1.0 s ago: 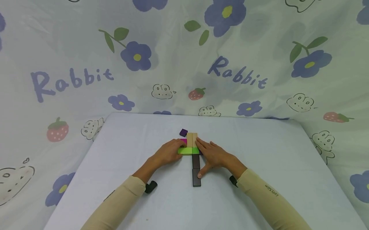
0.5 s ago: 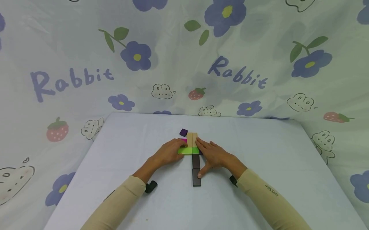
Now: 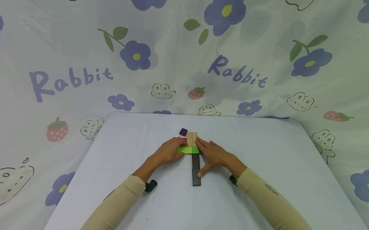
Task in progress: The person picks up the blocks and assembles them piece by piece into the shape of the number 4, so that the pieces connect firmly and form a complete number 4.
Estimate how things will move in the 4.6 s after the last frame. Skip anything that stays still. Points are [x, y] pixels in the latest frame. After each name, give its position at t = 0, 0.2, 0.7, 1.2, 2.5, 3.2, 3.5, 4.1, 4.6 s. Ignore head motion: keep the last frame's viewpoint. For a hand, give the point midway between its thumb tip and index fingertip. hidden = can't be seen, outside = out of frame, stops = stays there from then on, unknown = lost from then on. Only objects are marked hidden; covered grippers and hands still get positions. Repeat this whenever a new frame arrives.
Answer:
magenta cube block: [184, 141] [184, 141] [184, 141] [183, 141] [178, 142] [172, 147] [173, 151] stops
left hand: [179, 150] [179, 149] [177, 142] [176, 141] [171, 142] [166, 148] [167, 151] [168, 152] [170, 150]

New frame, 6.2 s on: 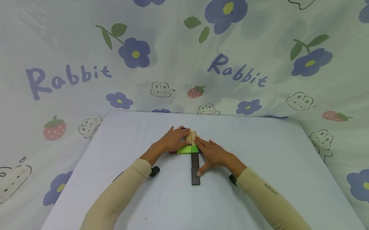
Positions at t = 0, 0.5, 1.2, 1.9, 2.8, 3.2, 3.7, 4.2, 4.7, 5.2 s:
long light wooden block: [189, 138] [189, 137] [188, 136] [188, 136] [187, 133] [187, 132] [185, 133] [183, 134] [178, 135] [175, 136]

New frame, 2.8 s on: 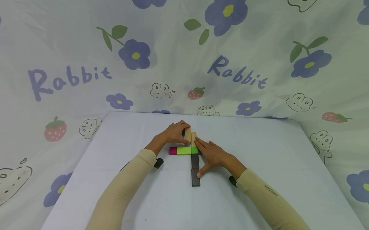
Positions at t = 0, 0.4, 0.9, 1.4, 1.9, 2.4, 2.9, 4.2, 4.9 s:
long light wooden block: [187, 134] [187, 133] [185, 134] [183, 135] [178, 136] [175, 137] stops

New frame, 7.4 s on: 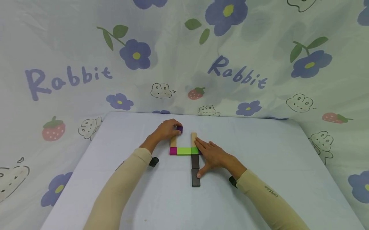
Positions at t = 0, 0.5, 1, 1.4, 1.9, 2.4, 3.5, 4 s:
left hand: [174, 129] [170, 126] [167, 128] [167, 128] [166, 135] [168, 142] stops

